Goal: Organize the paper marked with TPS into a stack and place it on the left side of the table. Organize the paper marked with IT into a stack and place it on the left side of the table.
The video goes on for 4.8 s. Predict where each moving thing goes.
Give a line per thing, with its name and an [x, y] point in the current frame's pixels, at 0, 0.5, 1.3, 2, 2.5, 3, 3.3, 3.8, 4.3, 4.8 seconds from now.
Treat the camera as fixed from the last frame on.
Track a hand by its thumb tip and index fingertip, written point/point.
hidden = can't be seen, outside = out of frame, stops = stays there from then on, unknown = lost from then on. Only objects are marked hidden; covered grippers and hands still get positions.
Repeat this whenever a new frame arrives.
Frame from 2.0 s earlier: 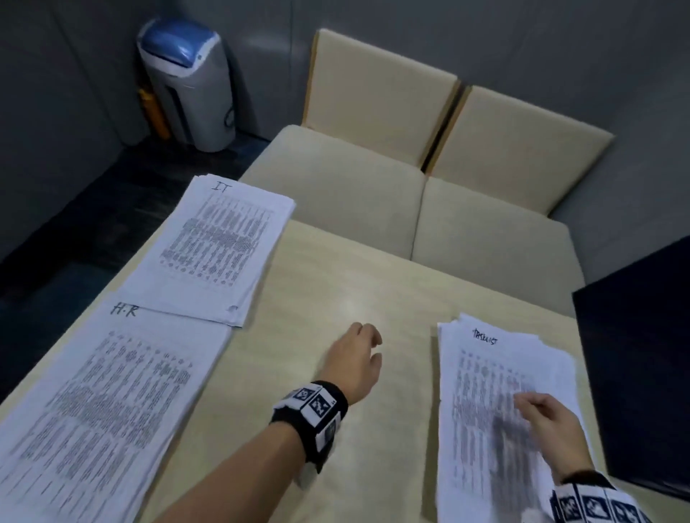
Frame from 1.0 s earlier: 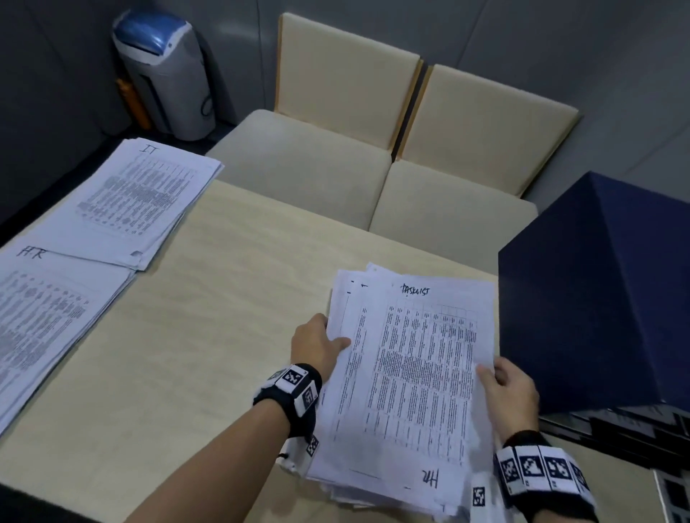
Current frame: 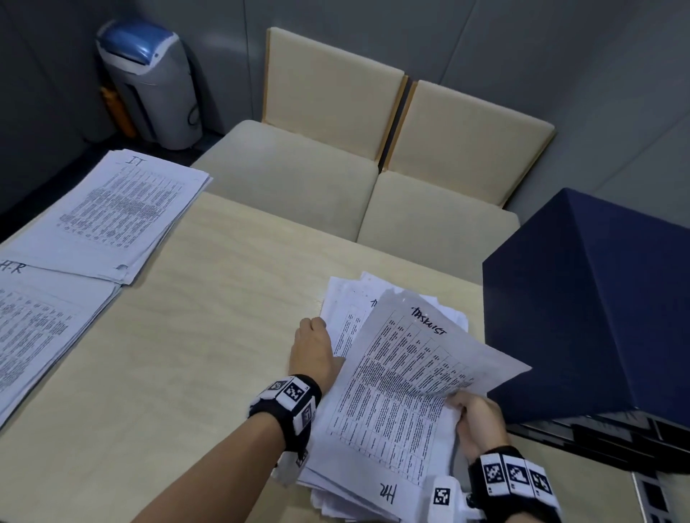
Tasklist sheets with HR mark: [401, 394] [397, 403] [431, 265] [109, 292] [128, 252] [226, 247] stops
bundle of IT sheets: hidden [357, 368] [357, 368] [357, 368] [357, 368] [357, 368] [357, 368] [365, 379] [394, 385] [393, 385]
left hand: [343, 357]/[324, 331] [327, 347]/[316, 338] [358, 280]/[343, 262] [19, 339]/[23, 333] [64, 281]/[67, 273] [173, 256]/[166, 234] [203, 256]/[194, 231] [325, 337]/[318, 345] [326, 342]/[309, 348] [315, 327]/[322, 338]
right hand: [448, 406]/[446, 393] [439, 414]/[443, 390] [450, 306]/[461, 293] [248, 343]/[259, 350] [258, 377]/[268, 379] [295, 359]/[305, 369] [364, 375]/[367, 374] [401, 373]/[428, 376] [450, 387]/[455, 396] [442, 403]/[446, 397]

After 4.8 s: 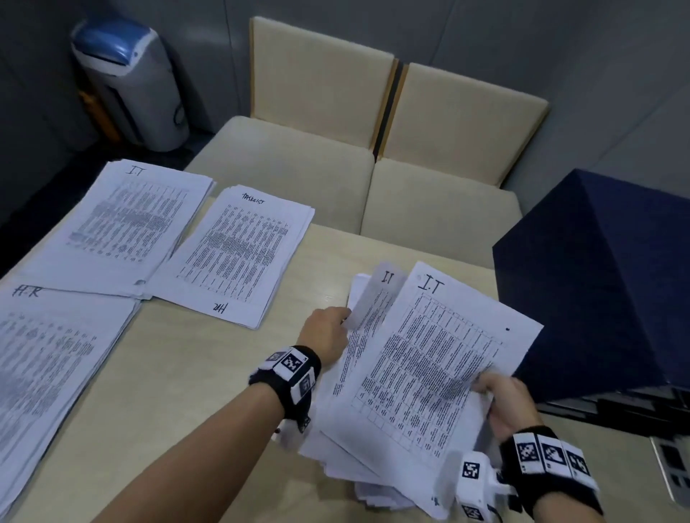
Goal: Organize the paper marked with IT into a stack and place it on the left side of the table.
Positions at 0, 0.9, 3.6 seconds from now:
bundle of IT sheets: [426, 377] [426, 399] [436, 386]
left hand: [340, 326]/[349, 337] [356, 322]/[340, 342] [359, 333]/[346, 344]
right hand: [473, 390]/[475, 384] [467, 381]/[463, 375] [489, 378]/[499, 373]

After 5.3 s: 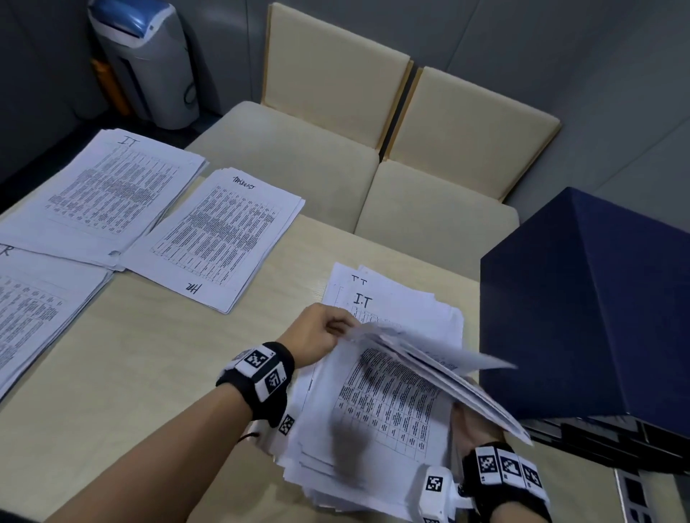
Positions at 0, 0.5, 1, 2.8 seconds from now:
bundle of IT sheets: [397, 394] [408, 408] [403, 385] [397, 388]
left hand: [330, 340]/[358, 334] [354, 335]/[340, 336] [338, 300]/[331, 317] [322, 315]/[344, 300]

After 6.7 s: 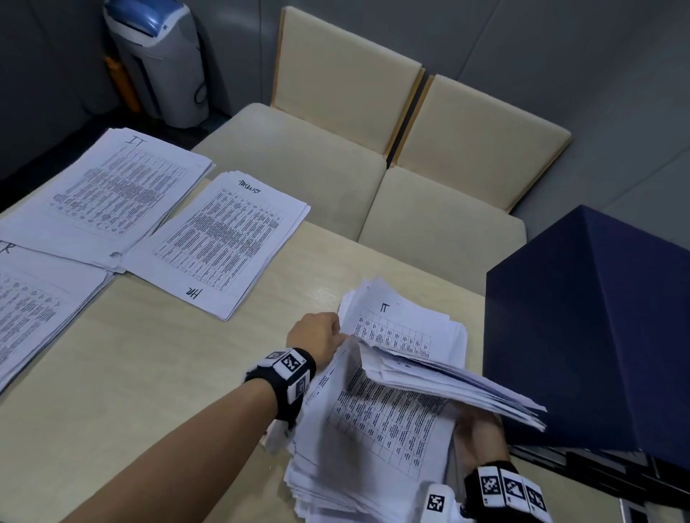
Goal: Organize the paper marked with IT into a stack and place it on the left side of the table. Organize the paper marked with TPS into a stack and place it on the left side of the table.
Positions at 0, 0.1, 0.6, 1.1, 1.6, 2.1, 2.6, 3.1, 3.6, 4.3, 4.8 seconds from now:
bundle of IT sheets: [397, 401] [398, 402] [402, 396] [421, 388] [468, 330] [444, 269] [153, 222] [93, 179] [102, 187] [114, 196] [114, 196]
Tasklist sheets with black scribble: hidden hidden [381, 337] [381, 337] [381, 337] [381, 337] [381, 337] [381, 337] [381, 337] [375, 394] [408, 393]
left hand: [342, 331]/[334, 337] [344, 326]/[330, 339] [343, 337]/[364, 342] [366, 347]/[375, 347] [410, 303]/[392, 269] [335, 301]/[320, 312] [52, 273]/[56, 261] [31, 193]/[34, 189] [85, 194]/[78, 174] [337, 353]/[331, 348] [344, 347]/[322, 349]
right hand: [456, 409]/[451, 397] [467, 390]/[453, 385] [484, 402]/[489, 411] [454, 388]/[450, 389] [496, 360]/[539, 338] [459, 330]/[461, 334] [285, 339]/[285, 340] [274, 378]/[290, 372] [307, 337]/[304, 337] [422, 387]/[444, 392] [477, 400]/[467, 395]

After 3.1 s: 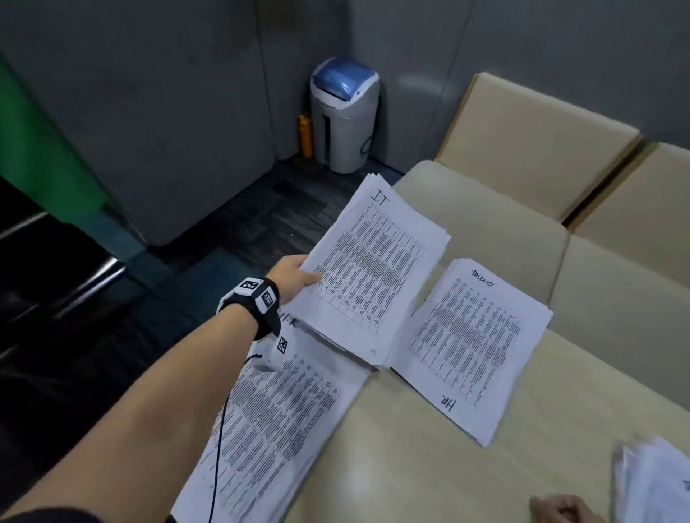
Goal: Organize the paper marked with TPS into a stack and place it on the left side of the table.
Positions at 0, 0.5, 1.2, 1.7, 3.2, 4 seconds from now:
Tasklist sheets with black scribble: [663, 491] [663, 491] outside outside outside outside
left hand: [322, 278]/[323, 274] [363, 283]/[358, 263] outside outside outside [617, 509]/[604, 520]
right hand: outside [586, 500]/[585, 501] outside outside outside outside

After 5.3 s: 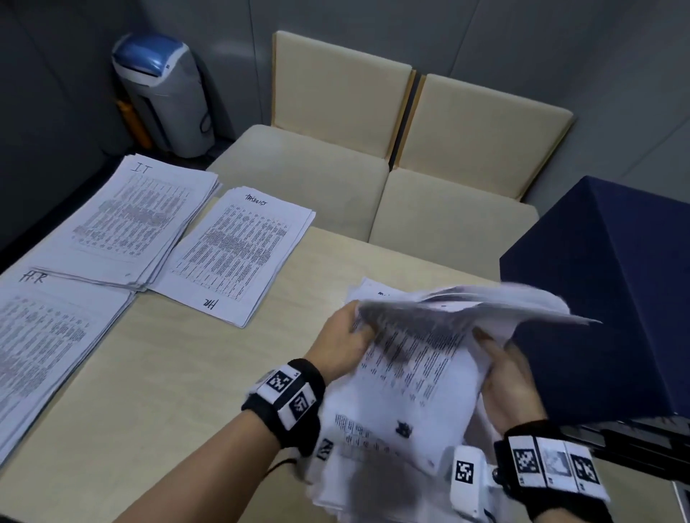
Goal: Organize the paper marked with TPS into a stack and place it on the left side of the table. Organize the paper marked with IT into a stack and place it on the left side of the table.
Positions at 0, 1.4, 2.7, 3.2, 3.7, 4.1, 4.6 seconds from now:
Tasklist sheets with black scribble: [415, 361] [234, 242] stops
single sheet marked I.T: hidden [395, 394] [403, 331] [138, 279] [130, 205] [128, 202] [119, 209]
left hand: [376, 320]/[383, 311] [252, 259]/[247, 249] [328, 290]/[317, 328] [71, 249]/[70, 269] [76, 195]/[76, 208] [132, 211]/[127, 199] [332, 333]/[321, 324]
right hand: [475, 335]/[469, 327] [410, 374]/[456, 386] [442, 330]/[443, 317] [309, 339]/[313, 339] [268, 331]/[275, 330] [317, 337]/[317, 335] [412, 364]/[441, 369]

